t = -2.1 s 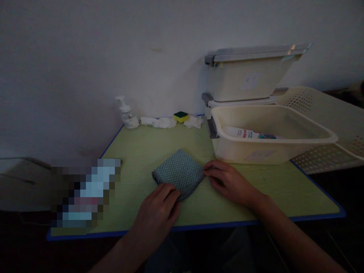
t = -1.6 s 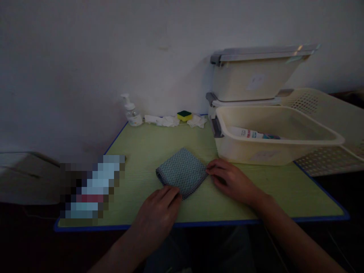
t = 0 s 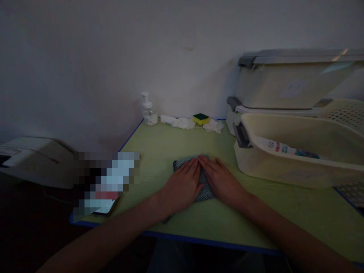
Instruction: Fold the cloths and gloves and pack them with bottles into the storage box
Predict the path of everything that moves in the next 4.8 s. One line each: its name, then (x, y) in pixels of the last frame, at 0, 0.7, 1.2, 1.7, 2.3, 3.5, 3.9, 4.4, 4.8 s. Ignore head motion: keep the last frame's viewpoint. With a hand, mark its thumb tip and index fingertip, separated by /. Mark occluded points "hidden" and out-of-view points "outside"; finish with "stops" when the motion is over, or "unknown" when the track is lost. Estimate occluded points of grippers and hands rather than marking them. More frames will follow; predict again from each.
gray-green patterned cloth: (198, 181) (193, 179) (193, 179) (193, 178) (195, 180) (196, 164) (196, 158) stops
left hand: (202, 184)/(202, 167) (169, 161)/(169, 151) (176, 158)/(172, 152) (175, 169)/(176, 159) (198, 179)/(195, 162) (199, 174)/(187, 154) (195, 160)/(192, 149) (195, 175)/(200, 169) (193, 176)/(198, 176)
right hand: (207, 173)/(195, 161) (206, 171)/(196, 161) (205, 171)/(196, 162) (206, 172)/(196, 162) (205, 173)/(196, 162) (202, 159)/(203, 147) (211, 166)/(202, 160) (216, 168)/(204, 162) (202, 178)/(198, 176)

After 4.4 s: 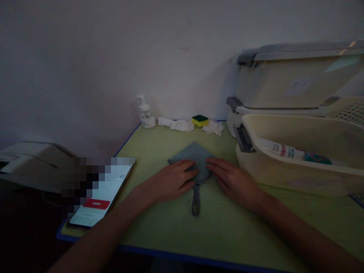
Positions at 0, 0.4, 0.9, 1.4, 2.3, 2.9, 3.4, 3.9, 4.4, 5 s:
left hand: (194, 182)/(199, 174) (192, 183)/(197, 182) (196, 176)/(198, 184) (199, 174)/(197, 176) (197, 163)/(200, 166) (196, 167)/(199, 166) (191, 179)/(193, 179) (199, 177)/(198, 158) (198, 176)/(197, 157) (189, 173)/(194, 160)
right hand: (216, 173)/(203, 167) (201, 185)/(197, 182) (202, 181)/(197, 183) (205, 171)/(201, 171) (203, 172)/(204, 171) (202, 164)/(202, 165) (210, 174)/(201, 173) (205, 175)/(201, 175) (206, 177)/(201, 173) (209, 166)/(197, 164)

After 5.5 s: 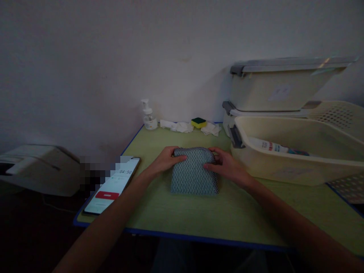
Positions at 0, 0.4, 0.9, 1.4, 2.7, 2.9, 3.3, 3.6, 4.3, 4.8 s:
gray-green patterned cloth: (194, 171) (197, 175) (204, 182) (204, 186) (204, 185) (203, 184) (203, 185) (203, 184) (199, 185) (199, 186)
left hand: (188, 158)/(184, 157) (187, 175)/(191, 164) (189, 176)/(186, 170) (187, 176)/(190, 177) (195, 194)/(192, 189) (192, 193)/(192, 190) (190, 191)/(190, 194) (195, 190)/(190, 194) (197, 187)/(198, 175) (190, 192)/(199, 177)
right hand: (203, 166)/(203, 153) (207, 174)/(204, 156) (219, 176)/(216, 178) (228, 179)/(216, 180) (215, 198)/(216, 194) (216, 197)/(216, 195) (215, 194)/(217, 203) (218, 196)/(218, 204) (205, 187)/(195, 180) (208, 220)/(199, 180)

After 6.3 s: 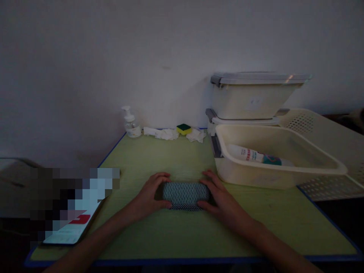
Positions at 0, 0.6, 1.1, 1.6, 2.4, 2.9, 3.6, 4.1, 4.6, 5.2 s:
gray-green patterned cloth: (185, 195) (187, 200) (254, 143) (256, 145) (243, 170) (245, 166) (246, 168) (246, 166) hidden hidden
left hand: (171, 204)/(170, 183) (174, 204)/(171, 185) (226, 134)/(210, 117) (229, 133)/(239, 137) (230, 159)/(234, 159) (228, 151)/(234, 160) (224, 162)/(228, 157) (229, 157)/(233, 168) (201, 111)/(210, 121) (168, 156)/(176, 157)
right hand: (199, 201)/(198, 184) (205, 210)/(208, 205) (297, 152)/(295, 152) (283, 146)/(275, 149) (259, 170)/(261, 181) (267, 167)/(254, 176) (270, 167)/(265, 185) (270, 170)/(278, 185) (307, 133)/(285, 141) (195, 185)/(190, 191)

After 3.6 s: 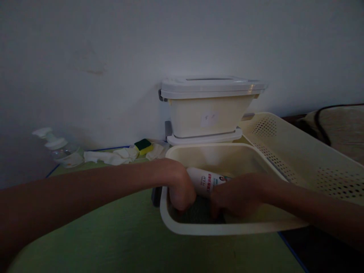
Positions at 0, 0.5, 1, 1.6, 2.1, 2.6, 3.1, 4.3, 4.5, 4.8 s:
gray-green patterned cloth: (199, 211) (198, 206) hidden hidden hidden hidden (193, 200) stops
yellow and green sponge: (143, 146) (143, 146) (143, 146) (143, 146) (143, 146) (145, 146) (138, 151) (124, 205) (126, 209) (103, 189)
left hand: (174, 204)/(171, 206) (177, 199)/(179, 220) (98, 156)/(132, 160) (109, 194)/(121, 193) (120, 159)/(121, 153) (149, 151)/(136, 138) (140, 157)/(126, 145) (116, 214)/(118, 199) (117, 220)/(121, 203) (94, 201)/(96, 180)
right hand: (228, 203)/(223, 231) (228, 210)/(234, 241) (242, 233)/(216, 226) (127, 255)/(120, 266) (133, 208)/(124, 214) (133, 210)/(125, 216) (133, 209)/(125, 212) (128, 212)/(132, 200) (131, 220)/(137, 201) (133, 223)/(136, 204)

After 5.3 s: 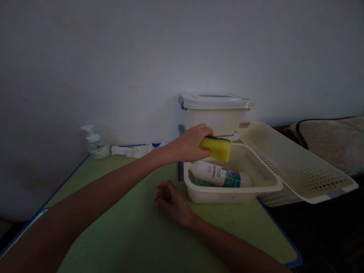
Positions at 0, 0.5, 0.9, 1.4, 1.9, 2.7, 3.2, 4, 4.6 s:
yellow and green sponge: (217, 149) (236, 161) (232, 166) stops
white disposable glove: (164, 144) (164, 144) (164, 144) (164, 144) (164, 144) (164, 144) (164, 144) (155, 143) (138, 151)
left hand: (204, 150)/(212, 144) (230, 158)/(239, 155) (228, 165)/(230, 165) (223, 164)/(228, 166) (220, 154)/(235, 161) (145, 170)/(141, 167) (140, 172)/(140, 169) (140, 169)/(137, 161) (149, 171)/(134, 151)
right hand: (159, 203)/(158, 190) (158, 205)/(156, 192) (158, 206)/(156, 194) (158, 206)/(155, 194) (158, 206)/(154, 194) (157, 204)/(154, 195) (152, 181)/(147, 179) (156, 130)/(155, 129) (136, 117)/(141, 121)

